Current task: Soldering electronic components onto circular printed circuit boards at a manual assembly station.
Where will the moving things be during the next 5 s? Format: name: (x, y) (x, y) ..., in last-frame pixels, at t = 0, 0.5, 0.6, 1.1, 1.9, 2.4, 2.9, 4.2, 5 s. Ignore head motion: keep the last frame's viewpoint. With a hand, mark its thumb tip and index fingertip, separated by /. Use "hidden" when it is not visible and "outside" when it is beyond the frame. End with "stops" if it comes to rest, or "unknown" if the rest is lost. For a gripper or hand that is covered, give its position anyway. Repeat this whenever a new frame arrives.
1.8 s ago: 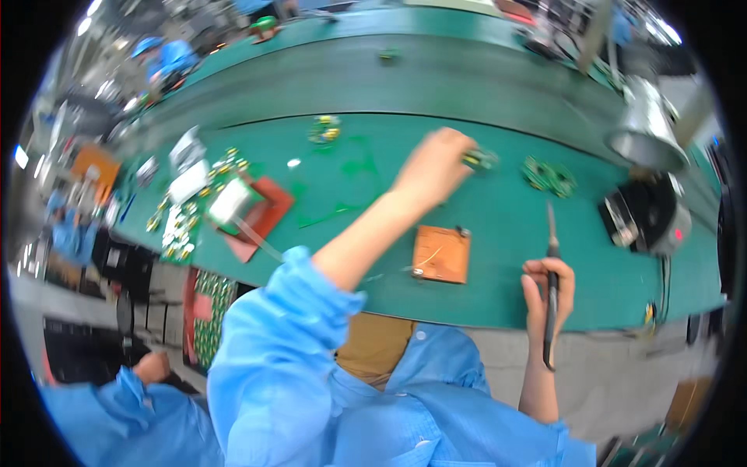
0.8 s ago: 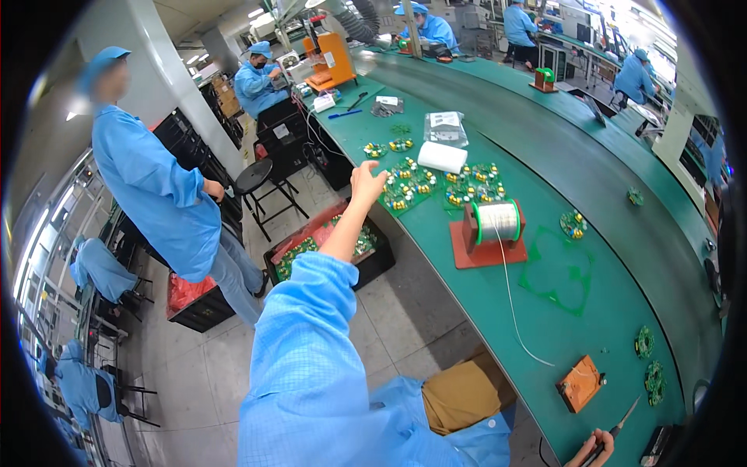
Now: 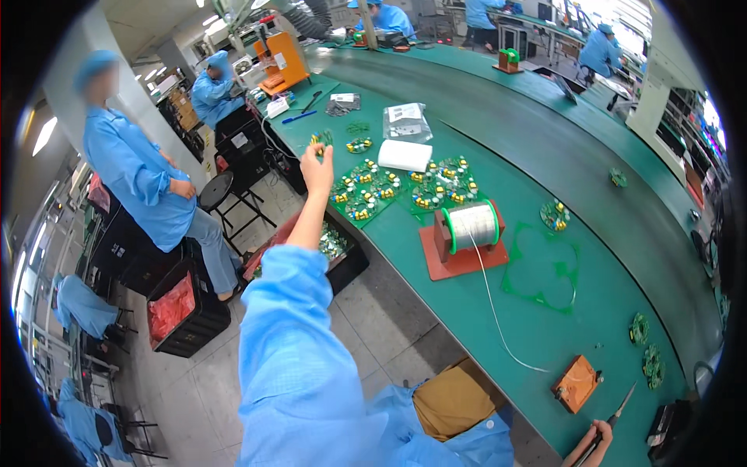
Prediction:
soldering iron: (605, 432) (596, 435) (594, 433) (594, 432) (593, 431) (594, 429) (593, 429) (594, 427) (589, 394)
round green circuit board: (321, 142) (536, 309) (545, 312) (547, 303) (547, 303) (547, 303) (547, 303) (547, 305) (584, 326)
solder wire: (496, 321) (496, 321) (496, 321) (496, 321) (496, 321) (522, 340) (528, 377) (537, 387) (537, 387)
left hand: (332, 146)/(321, 143) (512, 329)/(529, 311) (526, 319)/(542, 306) (585, 339)/(589, 334) (587, 336)/(587, 329) (567, 378)/(569, 375) (570, 354)/(564, 353) (534, 324)/(556, 287) (579, 323)/(584, 298)
right hand: (593, 427)/(601, 422) (585, 431)/(591, 426) (583, 431)/(591, 426) (582, 430)/(593, 426) (580, 431)/(591, 426) (581, 430)/(589, 426) (580, 430)/(590, 425) (581, 429)/(589, 425) (572, 403)/(580, 398)

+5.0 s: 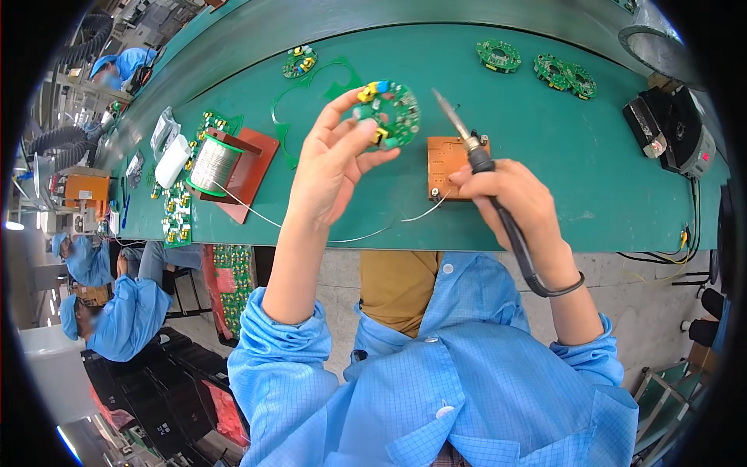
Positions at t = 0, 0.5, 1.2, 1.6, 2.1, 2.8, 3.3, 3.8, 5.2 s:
soldering iron: (483, 169) (513, 139) (515, 155) (505, 148) (492, 149) (498, 141) (503, 123) (542, 164) (529, 183)
round green circuit board: (388, 114) (453, 159) (462, 167) stops
solder wire: (338, 241) (338, 241) (338, 241) (338, 241) (338, 241) (338, 241) (338, 241) (348, 235) (323, 233)
left hand: (371, 120)/(368, 92) (431, 158)/(433, 128) (439, 174)/(442, 139) (434, 178)/(439, 140) (432, 176)/(444, 140) (448, 200)/(442, 182) (464, 198)/(456, 158) (451, 262)/(443, 242) (424, 192)/(420, 190)
right hand: (476, 195)/(470, 185) (482, 175)/(492, 141) (487, 188)/(493, 158) (485, 182)/(482, 151) (476, 187)/(471, 155) (481, 172)/(482, 145) (478, 131)/(481, 116) (561, 190)/(534, 165) (539, 169)/(521, 181)

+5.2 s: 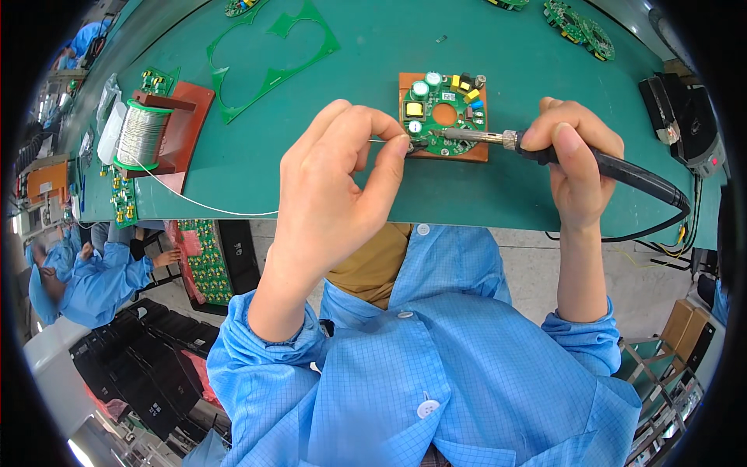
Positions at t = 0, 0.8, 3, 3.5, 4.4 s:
solder wire: (251, 214) (254, 214) (251, 213) (252, 212) (228, 228)
left hand: (394, 146)/(387, 143) (396, 143)/(393, 142) (392, 140)/(386, 142) (395, 140)/(389, 142) (349, 158)/(341, 156)

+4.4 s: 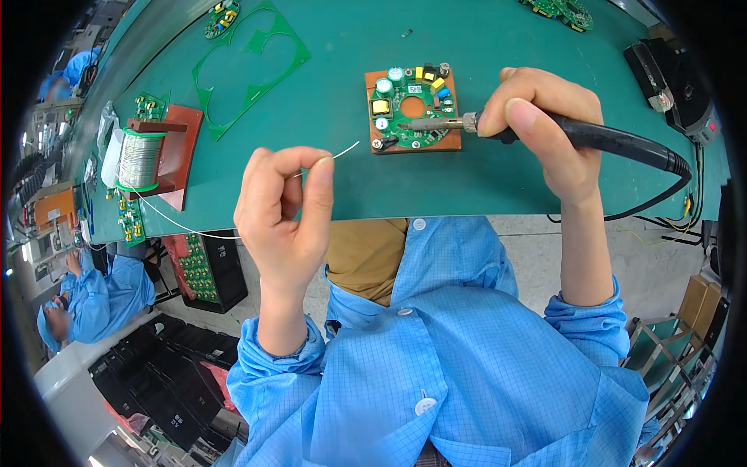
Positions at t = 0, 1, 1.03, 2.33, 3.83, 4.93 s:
soldering iron: (514, 126) (684, 141) (694, 141) (513, 147) (465, 56) (544, 74)
solder wire: (222, 237) (214, 247) (217, 247) (217, 248) (172, 237) (172, 237)
left hand: (325, 162)/(318, 160) (283, 171)/(280, 166) (281, 171)/(279, 166) (291, 163)/(284, 163) (390, 162)/(395, 137) (409, 179)/(351, 92)
right hand: (511, 110)/(492, 125) (696, 148)/(683, 129) (698, 148)/(690, 132) (526, 139)/(500, 139) (431, 62)/(442, 33) (451, 126)/(500, 80)

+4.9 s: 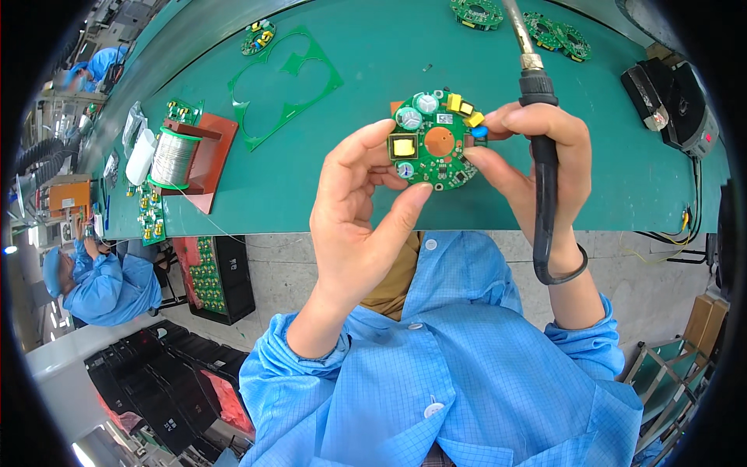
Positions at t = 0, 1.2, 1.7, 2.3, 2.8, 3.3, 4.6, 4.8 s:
soldering iron: (539, 105) (526, 119) (523, 120) (523, 120) (523, 121) (523, 121) (581, 145) (578, 143)
round green circuit board: (439, 141) (439, 150) (438, 150) (438, 150) (436, 151) (435, 152) (420, 18) (420, 18)
left hand: (428, 194)/(384, 118) (414, 186)/(413, 180) (418, 189)/(413, 179) (409, 179)/(410, 177) (407, 179)/(408, 181) (405, 179)/(404, 183) (422, 70)/(419, 63) (424, 71)/(421, 63)
right hand: (464, 150)/(503, 112) (474, 154)/(504, 124) (475, 154)/(499, 126) (474, 156)/(498, 125) (476, 155)/(498, 128) (475, 158)/(498, 127) (545, 161)/(564, 141) (544, 162)/(562, 140)

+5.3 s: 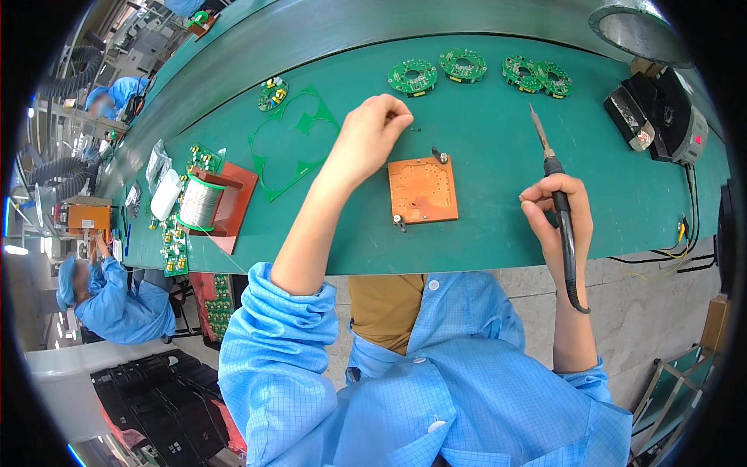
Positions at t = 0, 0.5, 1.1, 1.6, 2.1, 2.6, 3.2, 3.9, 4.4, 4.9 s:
soldering iron: (557, 187) (563, 179) (563, 187) (552, 188) (549, 186) (548, 185) (559, 190) (555, 182) (560, 175) (492, 138)
round green circuit board: (272, 93) (272, 93) (272, 93) (272, 93) (272, 93) (272, 93) (272, 93) (272, 87) (272, 64) (432, 128)
left hand: (410, 121)/(403, 116) (432, 131)/(427, 128) (401, 136)/(397, 127) (401, 200)/(404, 192) (406, 211)/(410, 202) (402, 229)/(408, 207) (383, 236)/(372, 214) (300, 89)/(285, 85) (270, 60)/(274, 70) (432, 185)/(413, 156)
right hand: (528, 204)/(540, 181) (542, 196)/(550, 175) (539, 197)/(547, 176) (527, 201)/(536, 179) (525, 202)/(535, 181) (524, 202)/(532, 181) (537, 196)/(542, 181) (538, 187)/(538, 173) (545, 178)/(541, 167) (453, 160)/(470, 121)

